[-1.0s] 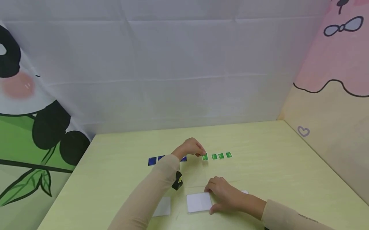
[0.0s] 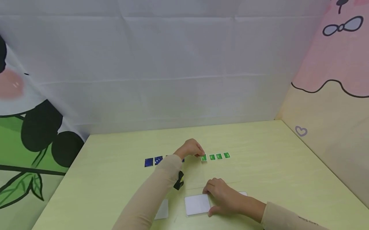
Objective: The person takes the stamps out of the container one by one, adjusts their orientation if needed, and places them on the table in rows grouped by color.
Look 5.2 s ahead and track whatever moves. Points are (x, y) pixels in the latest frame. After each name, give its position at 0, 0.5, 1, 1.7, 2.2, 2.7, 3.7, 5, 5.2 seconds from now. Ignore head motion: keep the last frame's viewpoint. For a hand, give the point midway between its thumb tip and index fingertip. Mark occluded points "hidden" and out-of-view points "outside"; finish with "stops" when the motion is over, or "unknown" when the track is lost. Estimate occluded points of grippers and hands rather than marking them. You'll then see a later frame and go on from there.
left hand: (199, 154) (199, 154) (199, 155) (199, 155) (199, 155) (199, 155) (200, 158) (201, 166) (202, 167)
right hand: (200, 204) (200, 203) (200, 203) (200, 203) (200, 203) (200, 204) (201, 204) (209, 199) (210, 199)

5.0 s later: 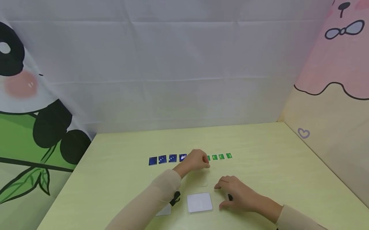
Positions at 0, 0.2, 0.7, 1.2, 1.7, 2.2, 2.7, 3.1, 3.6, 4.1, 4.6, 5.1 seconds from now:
left hand: (204, 165) (204, 166) (206, 171) (208, 176) (211, 180) (214, 183) (218, 186) (220, 188) (224, 191) (226, 193) (227, 194) (228, 196)
right hand: (211, 197) (212, 197) (217, 197) (222, 198) (227, 199) (230, 200) (235, 199) stops

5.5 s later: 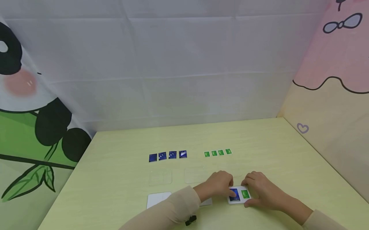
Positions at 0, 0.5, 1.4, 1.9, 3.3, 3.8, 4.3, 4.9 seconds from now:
blue stamp: (235, 195) (234, 195) (234, 193) (234, 194) (231, 191) (231, 191) (230, 191) (228, 189)

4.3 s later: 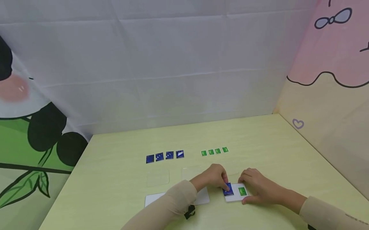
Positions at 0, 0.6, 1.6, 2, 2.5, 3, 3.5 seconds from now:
blue stamp: (228, 189) (226, 187) (223, 186) (222, 186) (219, 186) (215, 184) (212, 182)
left hand: (222, 187) (221, 185) (218, 183) (217, 183) (213, 183) (210, 181) (207, 179)

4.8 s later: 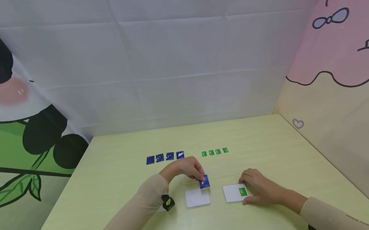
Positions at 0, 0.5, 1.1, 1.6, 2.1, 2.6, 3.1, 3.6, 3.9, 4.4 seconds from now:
blue stamp: hidden (201, 181) (196, 180) (188, 179) (182, 178) (177, 178) (171, 177) (167, 177) (165, 178) (163, 175)

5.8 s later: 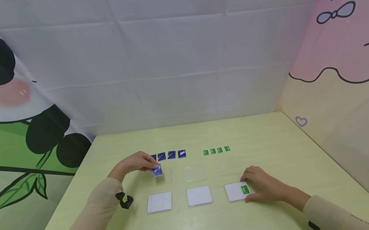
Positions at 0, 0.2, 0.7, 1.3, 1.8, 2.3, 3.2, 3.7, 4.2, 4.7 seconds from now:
blue stamp: (157, 170) (155, 170) (151, 169) (147, 168) (145, 168) (144, 168) (142, 166) (141, 163) stops
left hand: (153, 167) (152, 166) (148, 166) (144, 164) (143, 164) (141, 164) (140, 162) (139, 159) stops

